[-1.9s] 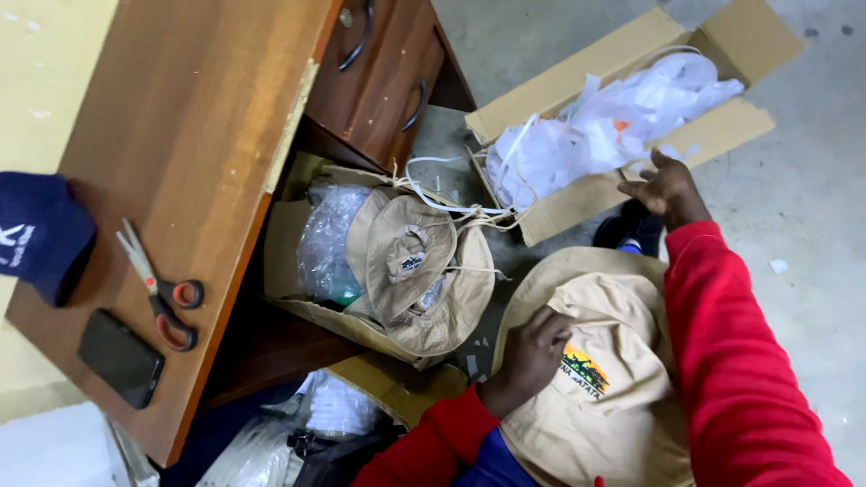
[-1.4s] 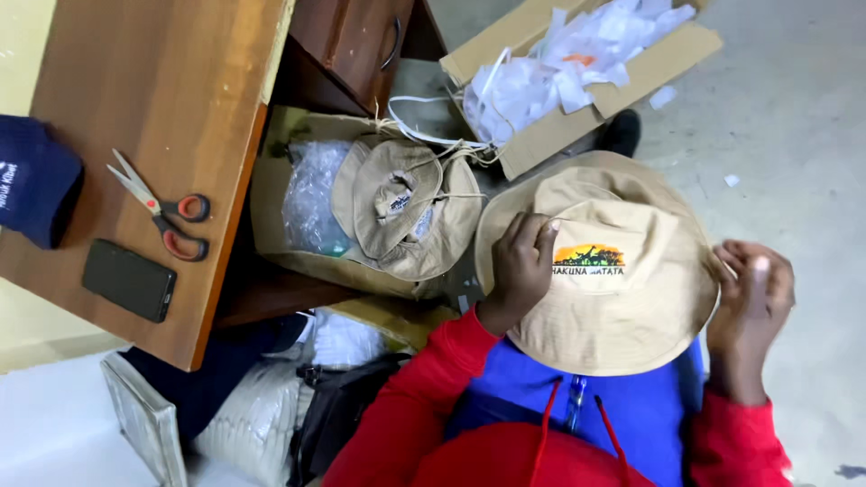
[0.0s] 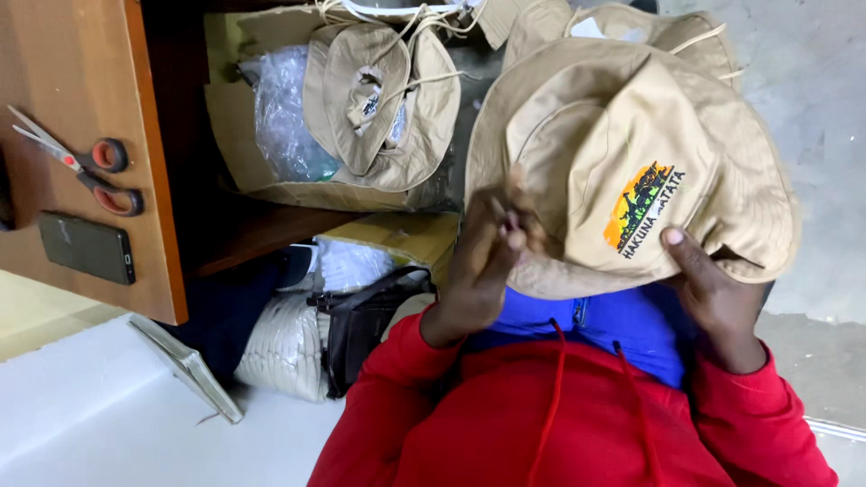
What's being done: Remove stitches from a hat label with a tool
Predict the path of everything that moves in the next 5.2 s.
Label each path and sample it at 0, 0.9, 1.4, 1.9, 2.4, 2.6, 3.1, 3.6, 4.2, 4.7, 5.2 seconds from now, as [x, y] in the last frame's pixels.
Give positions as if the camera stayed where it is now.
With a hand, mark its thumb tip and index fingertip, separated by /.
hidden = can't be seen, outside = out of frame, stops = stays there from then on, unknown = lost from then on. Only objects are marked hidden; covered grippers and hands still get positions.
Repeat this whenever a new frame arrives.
beige bucket hat with Hakuna Matata embroidery: [629, 169] [602, 165] [600, 169] [602, 168] [609, 165] stops
small metal thread snips: [506, 216] [580, 240] [585, 222] [589, 218] [591, 217] stops
left hand: [518, 235]/[534, 209] [595, 251]/[598, 218] [579, 236]/[579, 213] [581, 233]/[587, 210] [582, 230]/[587, 204] [582, 231]/[586, 204] [575, 221]/[596, 210] [584, 223]/[595, 201] [586, 223]/[610, 208] [582, 216]/[607, 212] [585, 216]/[611, 213]
right hand: [673, 226]/[708, 182] [672, 223]/[644, 183] [663, 227]/[635, 181] [663, 228]/[635, 187] [661, 234]/[630, 185] [662, 235]/[640, 179] [659, 233]/[648, 180] [658, 233]/[647, 200] [662, 218]/[677, 162] [656, 219]/[660, 170] [656, 222]/[661, 170]

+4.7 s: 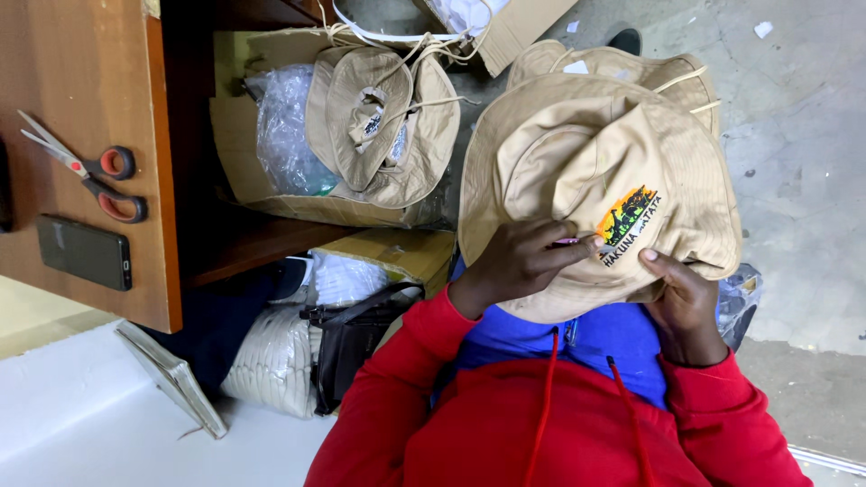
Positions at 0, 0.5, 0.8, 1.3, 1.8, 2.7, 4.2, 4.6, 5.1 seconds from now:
small metal thread snips: [582, 242] [588, 245] [589, 257] [590, 275] [585, 272] [582, 272] [579, 259] [588, 261] [587, 264]
left hand: [575, 247]/[599, 244] [578, 247]/[602, 245] [581, 263]/[593, 237] [585, 291]/[586, 265] [582, 290]/[584, 259] [575, 287]/[581, 270] [567, 278]/[574, 258] [578, 278]/[585, 258] [581, 279]/[588, 258]
right hand: [644, 252]/[647, 206] [644, 255]/[647, 206] [652, 255]/[658, 206] [654, 252]/[648, 217] [652, 253]/[644, 212] [654, 259]/[635, 210] [661, 258]/[641, 210] [659, 259]/[637, 213] [652, 260]/[632, 211]

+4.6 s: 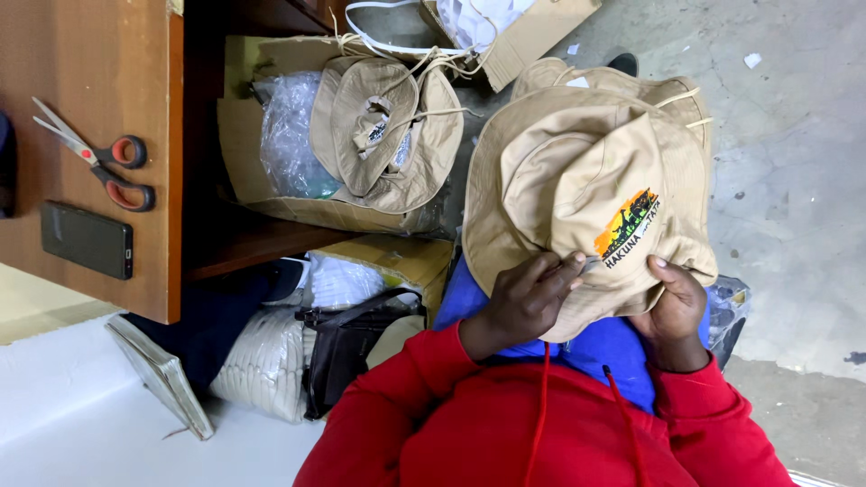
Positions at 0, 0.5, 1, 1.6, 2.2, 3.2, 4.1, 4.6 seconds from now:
beige bucket hat with Hakuna Matata embroidery: [590, 208] [587, 210] [611, 198] [618, 209] [662, 223] [659, 222] [643, 222] [640, 223]
small metal thread snips: [587, 262] [586, 265] [603, 263] [626, 255] [652, 246] [639, 238] [639, 241] [633, 231]
left hand: [577, 279]/[585, 259] [579, 280]/[587, 259] [595, 284]/[601, 243] [595, 234]/[616, 198] [619, 249]/[658, 225] [619, 239]/[650, 219] [614, 242]/[648, 222] [609, 238]/[634, 217]
right hand: [654, 266]/[633, 222] [647, 266]/[628, 220] [641, 289]/[637, 257] [626, 319]/[621, 294] [674, 324]/[682, 267] [665, 317]/[675, 261] [652, 314]/[658, 263] [647, 317]/[650, 258]

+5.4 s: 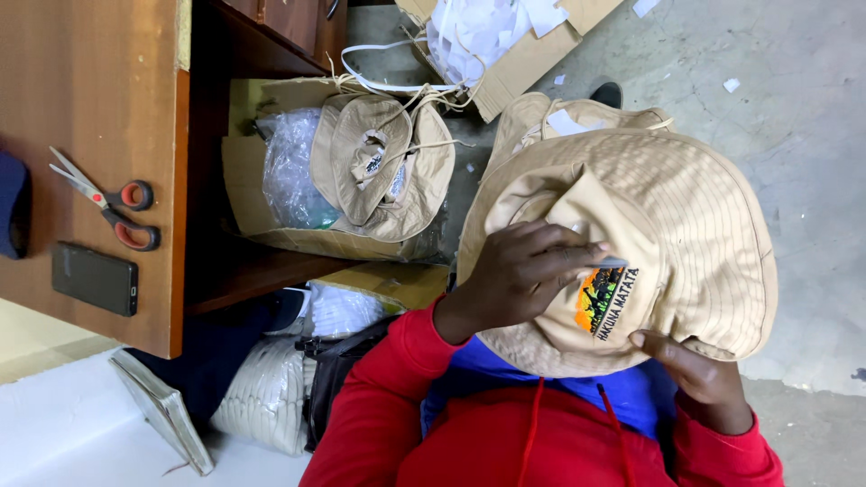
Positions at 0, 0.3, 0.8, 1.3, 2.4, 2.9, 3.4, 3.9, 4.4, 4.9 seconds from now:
small metal thread snips: [606, 264] [602, 274] [598, 273] [596, 274] [605, 283] [597, 288] [599, 284] [604, 289] [596, 283] [598, 281]
left hand: [576, 266]/[606, 250] [581, 283]/[603, 261] [581, 278]/[605, 254] [570, 262]/[606, 257] [574, 283]/[597, 268] [574, 297]/[590, 270] [577, 294]/[597, 271] [589, 296]/[602, 275] [577, 292]/[592, 267] [577, 290]/[597, 266]
right hand: [637, 353]/[632, 337] [639, 356]/[640, 330] [645, 351]/[635, 338] [635, 347]/[635, 308] [630, 344]/[634, 290] [642, 354]/[633, 338] [633, 342]/[642, 294] [624, 341]/[624, 291] [642, 358]/[629, 339] [627, 326]/[641, 282]

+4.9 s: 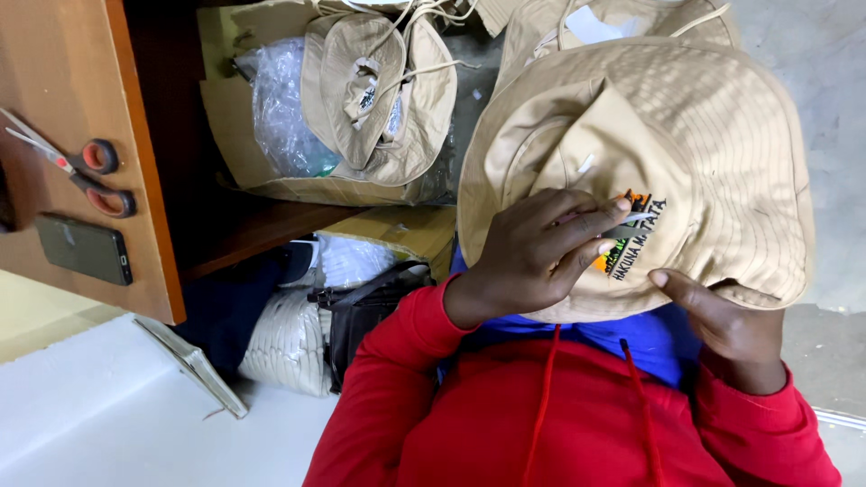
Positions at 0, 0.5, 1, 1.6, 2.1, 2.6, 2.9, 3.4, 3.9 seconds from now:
right hand: [657, 273]/[676, 221] [656, 283]/[658, 259] [653, 279]/[649, 212] [656, 281]/[650, 205] [661, 301]/[661, 278] [652, 288]/[650, 218] [650, 288]/[638, 228] [654, 286]/[644, 220] [655, 285]/[652, 220]

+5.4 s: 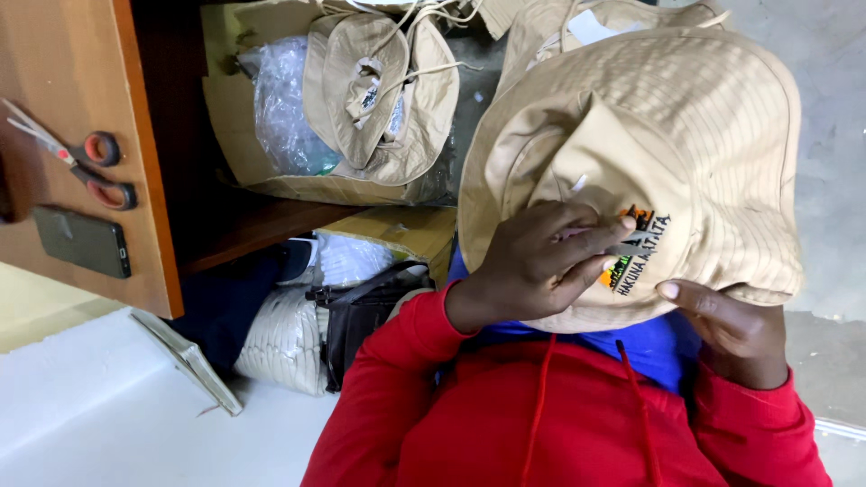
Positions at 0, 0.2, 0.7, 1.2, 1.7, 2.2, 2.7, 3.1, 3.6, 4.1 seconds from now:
left hand: [606, 251]/[627, 224] [595, 249]/[623, 224] [599, 250]/[627, 223] [599, 245]/[628, 220] [602, 246]/[629, 219] [611, 248]/[637, 224] [598, 239]/[622, 223] [600, 233]/[628, 222] [603, 233]/[630, 220] [608, 247]/[632, 220]
right hand: [655, 297]/[660, 286] [667, 302]/[676, 284] [664, 288]/[672, 242] [662, 296]/[664, 285] [660, 294]/[670, 264] [661, 286]/[663, 232] [660, 286]/[666, 235] [654, 298]/[669, 275] [661, 289]/[675, 254] [677, 264]/[682, 198]

